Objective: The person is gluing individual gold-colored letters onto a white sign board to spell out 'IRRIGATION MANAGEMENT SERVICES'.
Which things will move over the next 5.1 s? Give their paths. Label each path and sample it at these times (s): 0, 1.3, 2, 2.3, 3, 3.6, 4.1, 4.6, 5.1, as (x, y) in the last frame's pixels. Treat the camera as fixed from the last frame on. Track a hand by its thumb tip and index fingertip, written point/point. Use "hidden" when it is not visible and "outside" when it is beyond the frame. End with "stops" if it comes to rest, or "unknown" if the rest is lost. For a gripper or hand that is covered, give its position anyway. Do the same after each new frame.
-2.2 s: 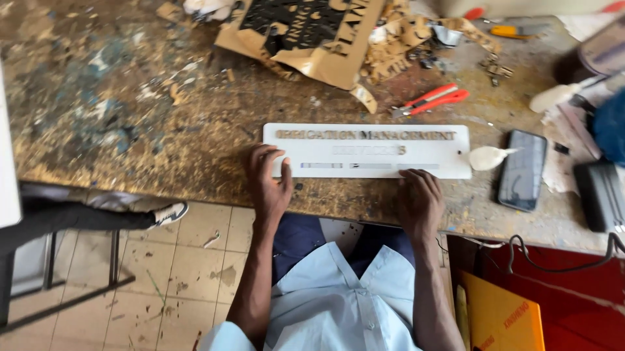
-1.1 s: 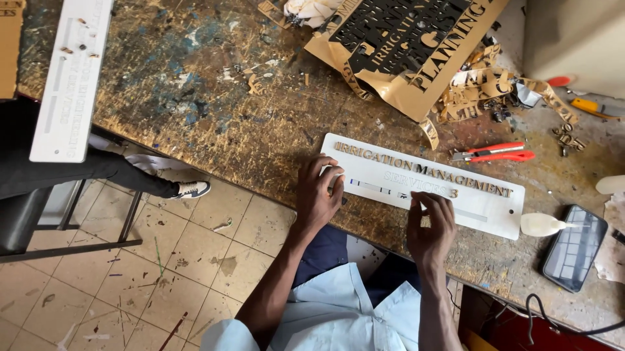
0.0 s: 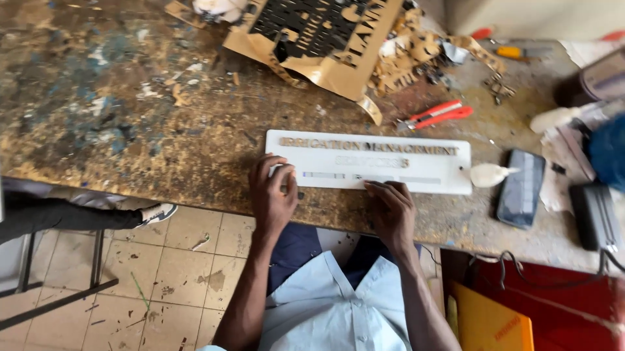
white sign board with gold letters: (368, 162) (368, 162) (362, 163) (355, 165) (352, 168) stops
left hand: (291, 173)/(292, 173) (303, 173)/(305, 172) (449, 161)/(457, 150) (452, 159)/(458, 141) (450, 173)/(458, 156) (448, 177)/(458, 166) (453, 167)/(455, 162) stops
right hand: (373, 194)/(365, 185) (402, 202)/(395, 196) (489, 197)/(487, 192) (492, 196)/(492, 189) (485, 193)/(485, 189) (465, 191)/(468, 172) (462, 190)/(462, 172) stops

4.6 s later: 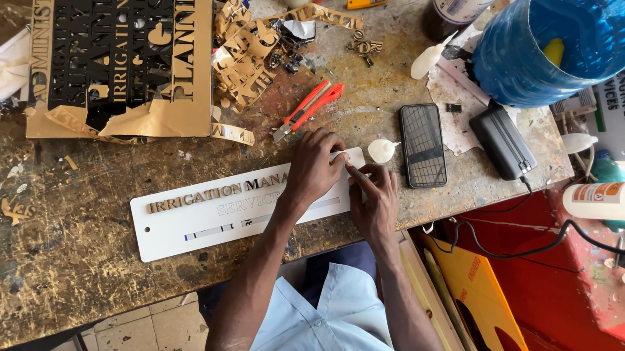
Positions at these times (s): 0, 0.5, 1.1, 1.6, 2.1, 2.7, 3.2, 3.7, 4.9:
white sign board with gold letters: (251, 204) (251, 203) (252, 203) (252, 203) (251, 204) (254, 203) (250, 211) (260, 198) (278, 199)
small round white glue bottle: (382, 150) (382, 150) (382, 150) (382, 150) (382, 150) (382, 150) (382, 150) (382, 150) (404, 132)
left hand: (342, 158)/(340, 151) (340, 155)/(339, 152) (340, 166)/(338, 158) (340, 160)/(340, 154) (339, 163)/(338, 156) (316, 177)/(318, 168) (237, 245)/(229, 239) (254, 243)/(253, 237) (309, 229)/(310, 219)
right hand: (356, 181)/(346, 167) (356, 180)/(347, 166) (354, 180)/(347, 166) (353, 180)/(346, 166) (353, 181)/(346, 166) (353, 183)/(352, 162) (325, 215)/(328, 195) (336, 188)/(337, 173) (401, 162)/(401, 146)

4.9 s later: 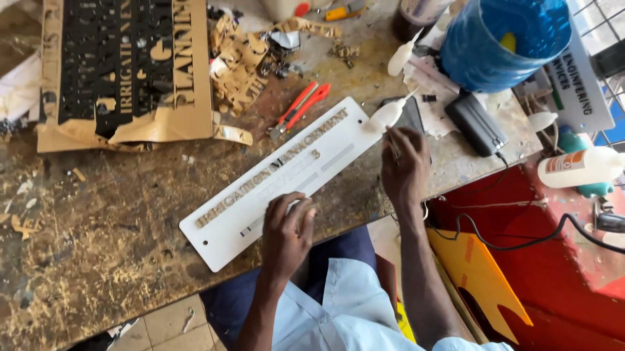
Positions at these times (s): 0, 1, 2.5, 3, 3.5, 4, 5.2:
small round white glue bottle: (388, 115) (369, 118) (377, 77) stops
left hand: (311, 210)/(311, 201) (333, 198)/(332, 190) (333, 197)/(333, 191) (333, 199)/(334, 191) (334, 196)/(334, 192) (335, 184)/(337, 184) (207, 223)/(201, 220)
right hand: (388, 142)/(387, 127) (359, 133)/(357, 125) (383, 99)/(384, 98) (370, 100)/(369, 102) (397, 100)/(405, 67) (340, 174)/(331, 163) (212, 212)/(209, 210)

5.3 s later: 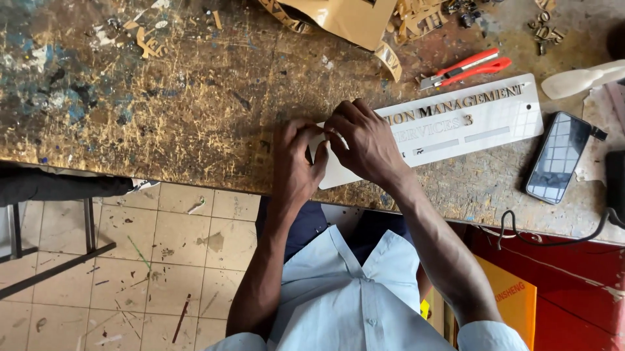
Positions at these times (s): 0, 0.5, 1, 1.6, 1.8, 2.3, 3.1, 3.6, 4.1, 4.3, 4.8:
white sign board with gold letters: (425, 132) (434, 133) (441, 133) (441, 135) (441, 136) (440, 137) stops
left hand: (326, 143)/(325, 136) (335, 167)/(335, 159) (337, 167)/(335, 158) (335, 165)/(334, 158) (335, 165)/(334, 158) (335, 164)/(333, 158) (338, 159)/(338, 161) (336, 163)/(336, 166) (336, 171)/(341, 176) (340, 174)/(346, 173) (327, 166)/(336, 159)
right hand: (334, 134)/(330, 132) (342, 155)/(340, 157) (343, 160)/(338, 159) (342, 159)/(338, 159) (343, 157)/(339, 159) (344, 162)/(341, 158) (345, 161)/(342, 159) (344, 166)/(342, 161) (344, 177)/(337, 170) (344, 174)/(338, 167) (344, 166)/(341, 162)

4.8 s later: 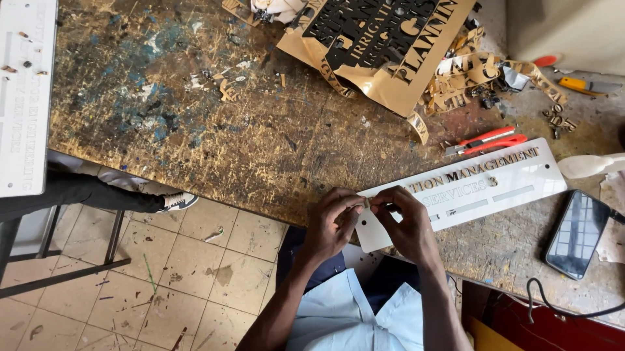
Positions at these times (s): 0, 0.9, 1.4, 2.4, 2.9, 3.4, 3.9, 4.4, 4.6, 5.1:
left hand: (358, 204)/(367, 199) (373, 208)/(373, 185) (365, 210)/(367, 181) (366, 208)/(368, 185) (367, 207)/(369, 186) (368, 207)/(370, 188) (367, 207)/(370, 190) (368, 208)/(368, 190) (366, 208)/(368, 188) (365, 210)/(367, 185)
right hand: (373, 207)/(371, 204) (389, 198)/(387, 197) (375, 201)/(371, 201) (373, 200)/(369, 200) (374, 201)/(369, 202) (374, 201)/(369, 203) (376, 202)/(368, 203) (378, 201)/(373, 200) (376, 201)/(373, 199) (371, 201)/(370, 201)

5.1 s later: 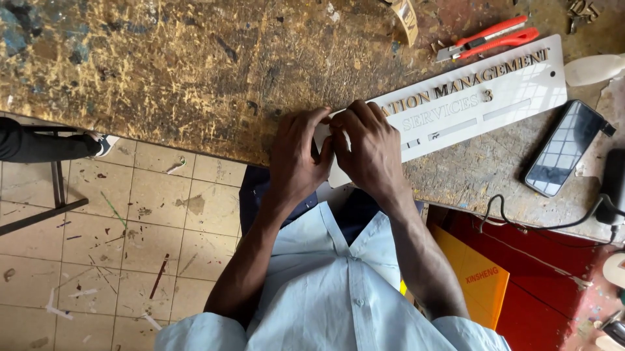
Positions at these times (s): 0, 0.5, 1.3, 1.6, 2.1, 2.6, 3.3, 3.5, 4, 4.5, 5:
right hand: (336, 127)/(335, 128) (362, 148)/(360, 152) (345, 125)/(340, 126) (349, 123)/(340, 127) (348, 125)/(341, 130) (353, 125)/(345, 127) (352, 121)/(343, 125) (351, 121)/(342, 128) (352, 120)/(344, 128) (355, 123)/(342, 131) (346, 118)/(338, 124)

